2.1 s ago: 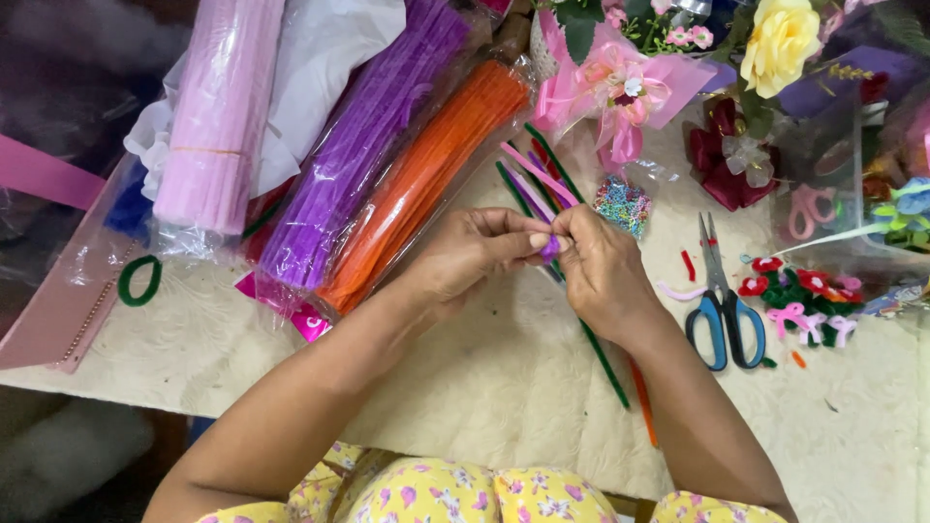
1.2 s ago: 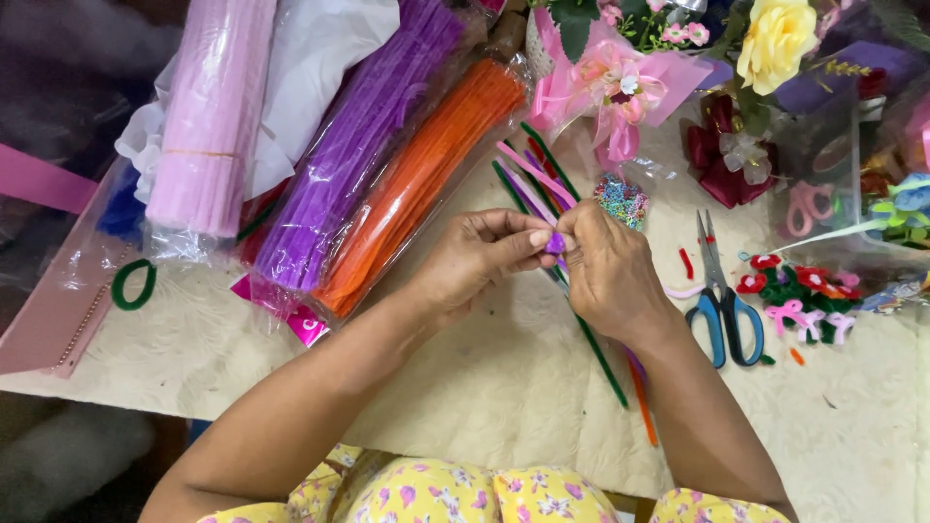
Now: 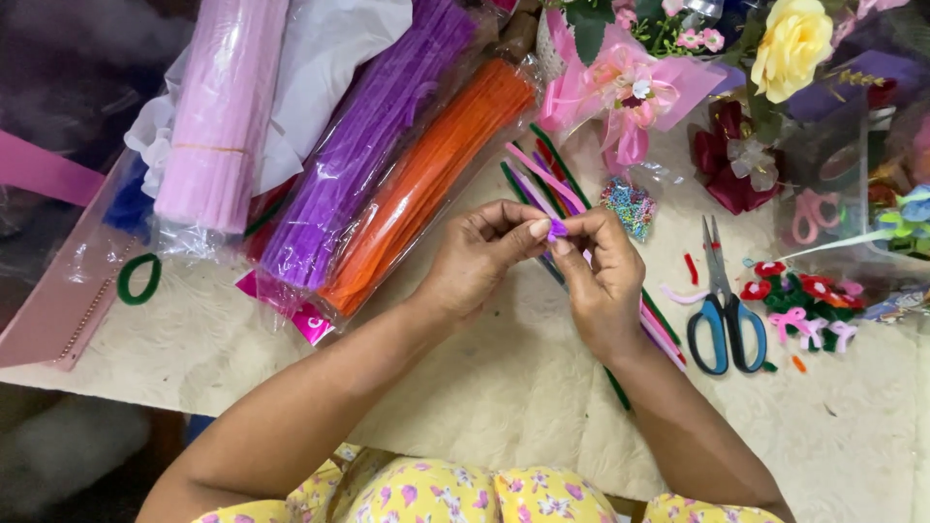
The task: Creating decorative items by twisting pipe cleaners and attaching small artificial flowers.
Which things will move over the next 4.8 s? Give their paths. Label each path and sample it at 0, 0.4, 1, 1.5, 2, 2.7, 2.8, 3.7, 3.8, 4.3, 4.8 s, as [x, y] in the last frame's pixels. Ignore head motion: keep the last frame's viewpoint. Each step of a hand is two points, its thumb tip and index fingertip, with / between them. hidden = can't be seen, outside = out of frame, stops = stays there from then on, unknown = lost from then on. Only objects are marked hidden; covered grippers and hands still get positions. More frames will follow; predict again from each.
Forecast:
purple pipe cleaner rosette: [557, 230] [555, 229] [553, 234] [550, 231] [538, 225] [550, 230] [549, 228] [549, 245] [555, 245] [557, 258] [553, 246]
left hand: [549, 223]/[547, 214] [545, 224]/[550, 211] [547, 230]/[555, 220] [536, 226]/[548, 216] [552, 233]/[554, 209] [545, 224]/[551, 211] [545, 224]/[550, 209] [550, 228]/[545, 218] [551, 231]/[545, 221] [558, 255]/[557, 241] [555, 256]/[548, 219]
right hand: [560, 236]/[560, 231] [553, 233]/[554, 234] [558, 241]/[552, 242] [561, 242]/[556, 248] [557, 243]/[548, 246] [565, 237]/[558, 238] [564, 233]/[557, 234] [545, 252]/[550, 226] [546, 249]/[550, 229] [568, 250]/[560, 250] [564, 251]/[566, 247]

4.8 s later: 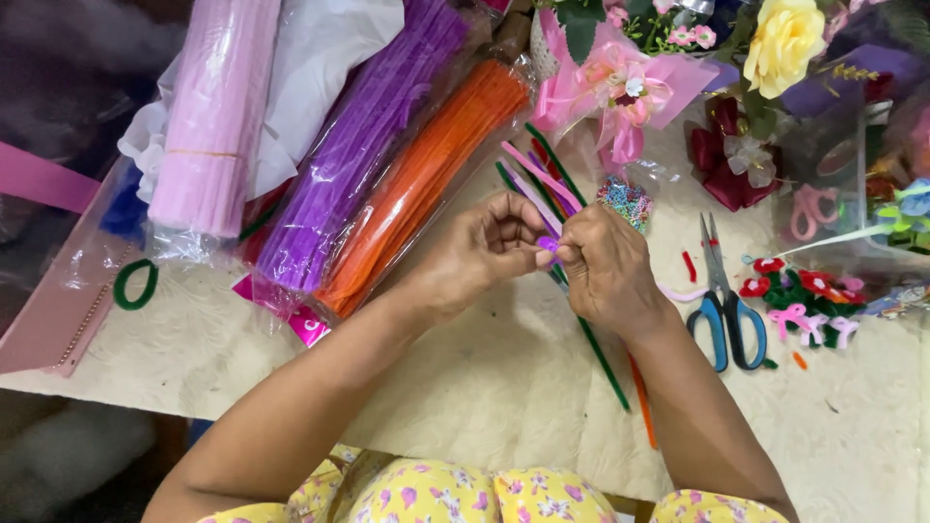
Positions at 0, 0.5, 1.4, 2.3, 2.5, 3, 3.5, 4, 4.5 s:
purple pipe cleaner rosette: [548, 245] [542, 233] [541, 223] [533, 226] [533, 226] [537, 228] [536, 230] [541, 224] [547, 223]
left hand: [549, 256]/[543, 219] [543, 247]/[546, 212] [552, 236]/[547, 208] [537, 233]/[541, 220] stops
right hand: [558, 250]/[561, 247] [561, 225]/[559, 245] [548, 226]/[548, 229] [549, 226]/[540, 230] [547, 227]/[542, 235] [557, 228]/[547, 236] [552, 228]/[537, 229] [553, 231]/[543, 233] [563, 226]/[550, 233]

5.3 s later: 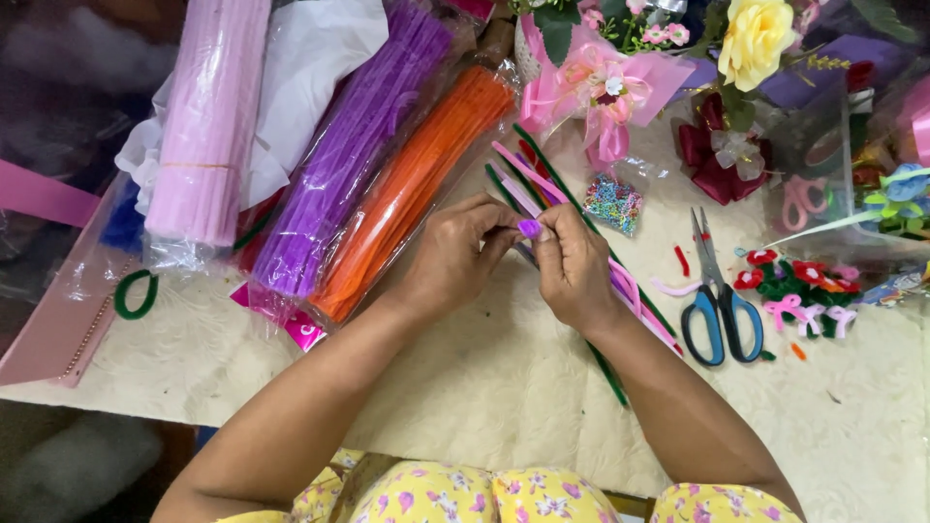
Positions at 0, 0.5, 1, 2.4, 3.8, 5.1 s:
left hand: [520, 233]/[523, 228] [512, 223]/[520, 221] [511, 227]/[520, 224] [510, 231]/[526, 216] [524, 235]/[533, 208] [513, 234]/[521, 220]

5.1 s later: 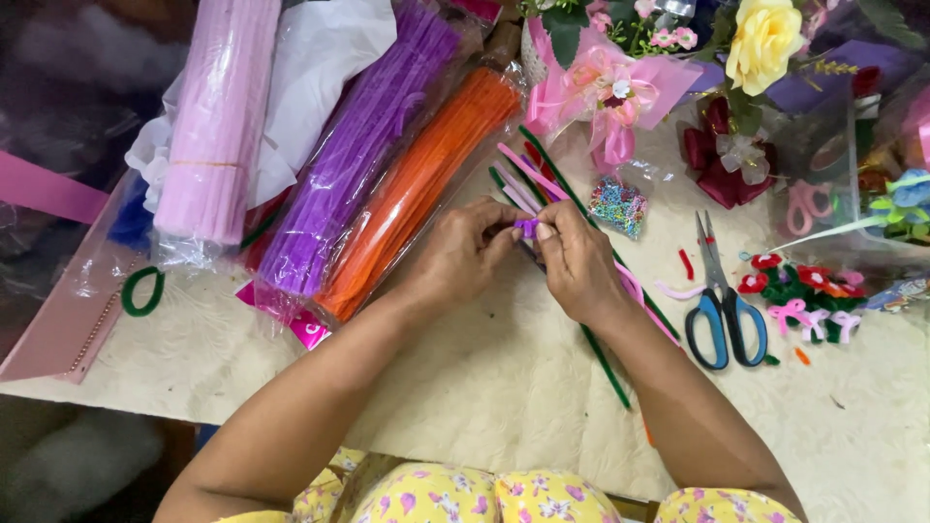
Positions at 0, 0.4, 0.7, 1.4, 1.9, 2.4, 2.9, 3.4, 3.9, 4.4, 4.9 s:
left hand: [518, 235]/[525, 222] [528, 240]/[539, 224] [525, 237]/[527, 231] [522, 219]/[526, 211] [519, 221]/[526, 217] [527, 227]/[535, 214] [530, 225]/[533, 220] [518, 215]/[523, 225] stops
right hand: [546, 227]/[541, 224] [538, 231]/[538, 228] [538, 235]/[536, 230] [527, 234]/[533, 230] [538, 234]/[533, 235] [535, 242]/[537, 243] [540, 237]/[532, 239] [533, 237]/[528, 242] [536, 228]/[530, 236] [532, 233]/[527, 241] [536, 225]/[528, 233]

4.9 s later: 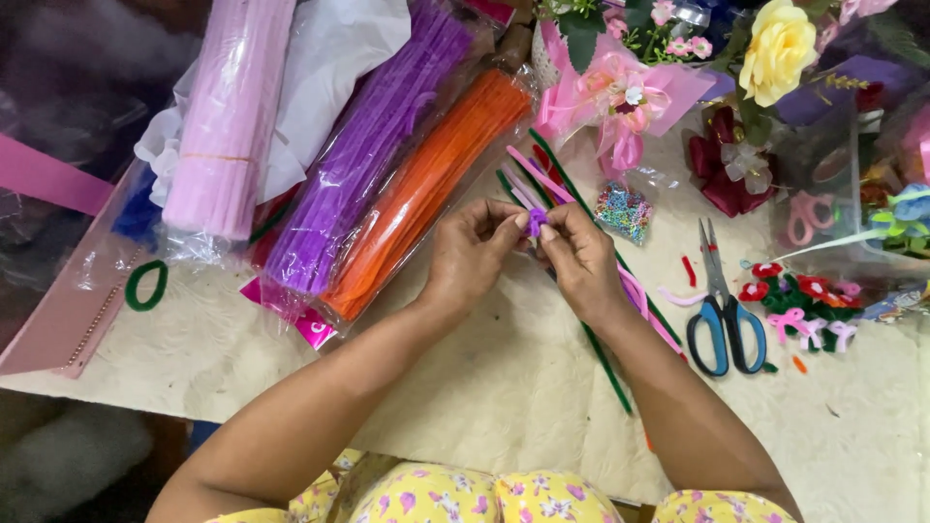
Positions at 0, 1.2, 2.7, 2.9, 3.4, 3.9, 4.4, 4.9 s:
purple pipe cleaner rosette: [536, 221] [523, 254] [542, 233] [541, 229] [524, 212] [535, 234] stops
left hand: [526, 217]/[528, 211] [528, 234]/[535, 239] [538, 231]/[543, 218] [544, 236]/[545, 218] [523, 213]/[522, 188] [534, 225]/[533, 215] [531, 221]/[534, 207] [536, 227]/[543, 207]
right hand: [544, 228]/[536, 236] [530, 245]/[533, 251] [554, 226]/[550, 237] [555, 226]/[549, 235] [552, 220]/[543, 230] [545, 232]/[542, 234] [541, 232]/[536, 229] [547, 237]/[541, 229]

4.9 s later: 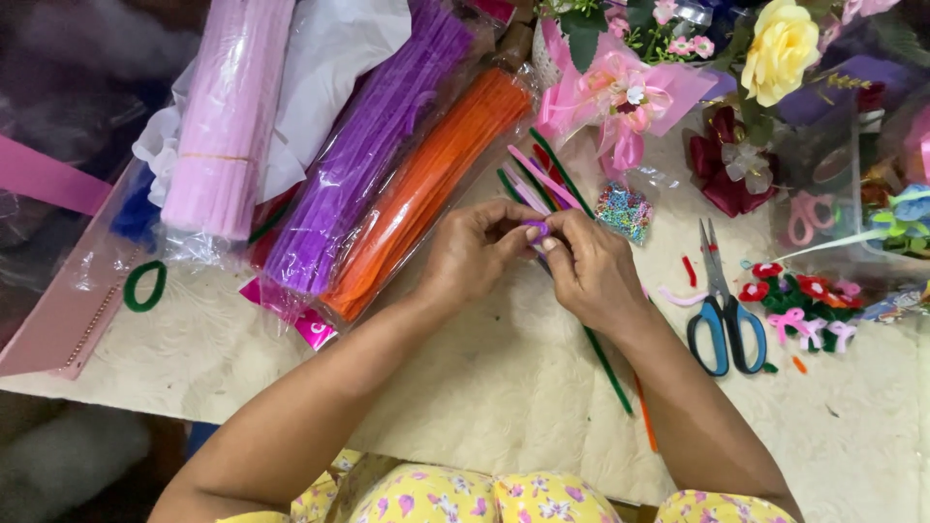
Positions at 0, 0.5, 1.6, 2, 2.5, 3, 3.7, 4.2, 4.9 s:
left hand: [537, 228]/[544, 207] [533, 228]/[543, 209] [535, 224]/[534, 230] [534, 219]/[538, 212] [541, 227]/[543, 221] [540, 227]/[545, 220] [539, 250]/[546, 230] [544, 241]/[549, 225] [531, 227]/[527, 204]
right hand: [548, 237]/[542, 229] [548, 230]/[537, 229] [550, 243]/[547, 238] [564, 223]/[538, 205] [556, 235]/[544, 238] [561, 237]/[547, 238] [544, 239]/[536, 245] [551, 238]/[541, 241] [555, 230]/[548, 233]

